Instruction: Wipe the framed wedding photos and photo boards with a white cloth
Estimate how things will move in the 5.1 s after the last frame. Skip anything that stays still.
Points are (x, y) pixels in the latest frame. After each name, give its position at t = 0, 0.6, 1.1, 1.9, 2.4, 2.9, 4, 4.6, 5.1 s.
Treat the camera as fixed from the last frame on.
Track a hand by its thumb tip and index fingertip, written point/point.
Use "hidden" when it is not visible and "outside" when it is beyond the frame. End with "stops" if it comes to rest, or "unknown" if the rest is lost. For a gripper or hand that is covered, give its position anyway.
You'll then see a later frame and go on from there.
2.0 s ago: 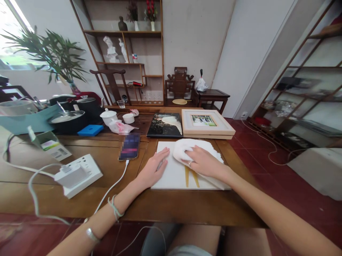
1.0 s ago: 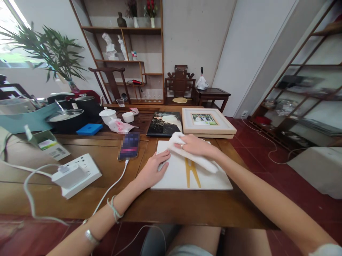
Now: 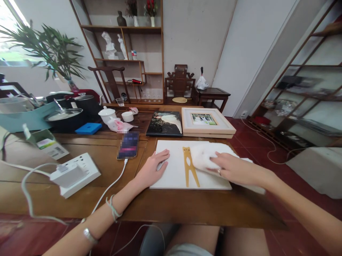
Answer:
white fluffy cloth: (214, 156) (209, 148) (222, 183) (205, 158) (199, 155) (197, 168) (192, 181) (182, 161) (194, 152)
left hand: (168, 163)/(173, 156) (168, 163)/(173, 156) (169, 163)/(173, 156) (168, 163)/(172, 155) (168, 163)/(172, 155) (168, 163)/(172, 156) (168, 160)/(173, 154) (160, 155)/(167, 145) (169, 163)/(174, 158)
right hand: (217, 169)/(212, 172) (209, 153)/(204, 153) (235, 201)/(228, 203) (205, 176)/(193, 173) (195, 160)/(191, 161) (204, 191)/(193, 191) (198, 213)/(191, 217) (176, 178)/(172, 180) (183, 150)/(189, 155)

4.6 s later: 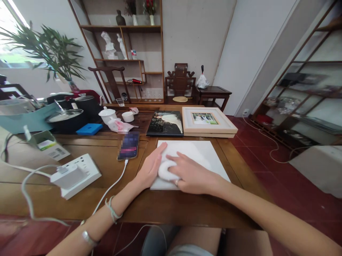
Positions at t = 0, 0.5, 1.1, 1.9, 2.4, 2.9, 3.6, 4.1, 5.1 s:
white fluffy cloth: (183, 161) (195, 153) (196, 145) (223, 170) (211, 147) (225, 181) (207, 150) (205, 164) (197, 159)
left hand: (161, 156)/(167, 145) (170, 163)/(174, 158) stops
right hand: (177, 179)/(172, 181) (184, 150)/(190, 155) (185, 140)/(186, 141) (233, 194)/(229, 198) (207, 154)/(209, 155) (242, 207)/(239, 208) (198, 159)/(196, 162) (204, 179)/(201, 180) (187, 166)/(183, 163)

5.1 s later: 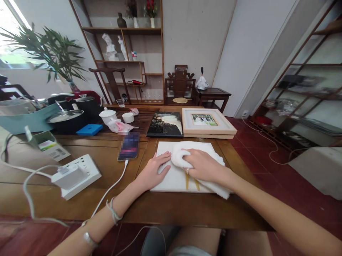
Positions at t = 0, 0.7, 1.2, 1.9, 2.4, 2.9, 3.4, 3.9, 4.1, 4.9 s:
white fluffy cloth: (196, 159) (195, 173) (184, 164) (192, 153) (189, 148) (210, 156) (215, 150) (218, 163) (225, 179) (226, 183)
left hand: (170, 167)/(174, 158) (165, 165)/(174, 159) (162, 158)/(168, 146) (169, 165)/(174, 159) stops
right hand: (187, 167)/(183, 164) (193, 194)/(186, 189) (180, 184)/(172, 182) (179, 151)/(184, 154) (176, 145)/(179, 147) (216, 172)/(216, 176) (220, 164)/(209, 161) (232, 183)/(214, 183) (248, 204)/(228, 205) (248, 206)/(232, 210)

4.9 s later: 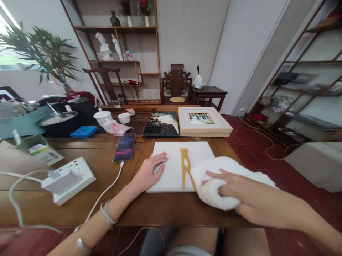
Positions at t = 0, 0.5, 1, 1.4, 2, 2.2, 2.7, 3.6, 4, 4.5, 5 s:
white fluffy cloth: (222, 181) (206, 147) (221, 180) (201, 150) (206, 184) (199, 160) (190, 151) (188, 151) (193, 176) (180, 167) (188, 156)
left hand: (165, 165)/(170, 161) (165, 166)/(170, 161) (165, 166)/(170, 161) (165, 166)/(170, 160) (165, 165)/(170, 161) (165, 166)/(170, 161) (165, 165)/(171, 161) (164, 164)/(170, 157) (164, 165)/(168, 159) (159, 158)/(164, 148) (165, 164)/(171, 160)
right hand: (244, 204)/(228, 209) (208, 154)/(200, 156) (242, 205)/(223, 207) (197, 155)/(191, 156) (216, 217)/(193, 213) (202, 177)/(189, 175) (182, 160)/(174, 159) (182, 158)/(176, 159) (195, 201)/(183, 199) (177, 189)/(167, 191) (188, 161)/(184, 164)

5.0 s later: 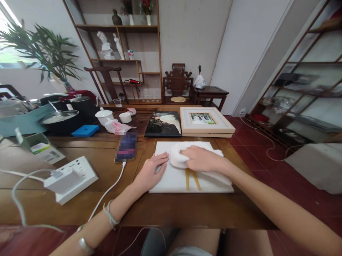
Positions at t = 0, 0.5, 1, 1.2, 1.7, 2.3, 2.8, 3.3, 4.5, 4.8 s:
white fluffy cloth: (191, 156) (169, 145) (211, 148) (211, 150) (218, 164) (220, 168) (216, 163) (213, 163) (199, 165) (195, 152)
right hand: (191, 162)/(187, 165) (161, 144)/(162, 146) (211, 152)/(206, 153) (213, 158)/(206, 160) (229, 177)/(217, 178) (231, 182)/(221, 184) (223, 170)/(216, 171) (217, 178)/(206, 177) (203, 182)/(190, 179) (189, 161)/(180, 160)

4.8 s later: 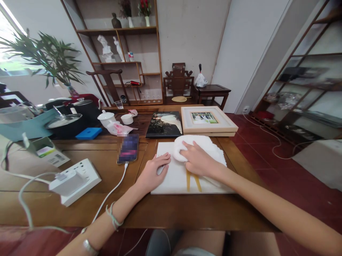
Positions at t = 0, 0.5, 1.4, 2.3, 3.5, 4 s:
white fluffy cloth: (197, 153) (197, 172) (198, 165) (211, 149) (214, 152) (216, 163)
right hand: (191, 162)/(182, 161) (199, 191)/(187, 187) (198, 176)/(190, 175) (209, 151)/(205, 153) (215, 157)/(211, 159) (221, 171)/(215, 172)

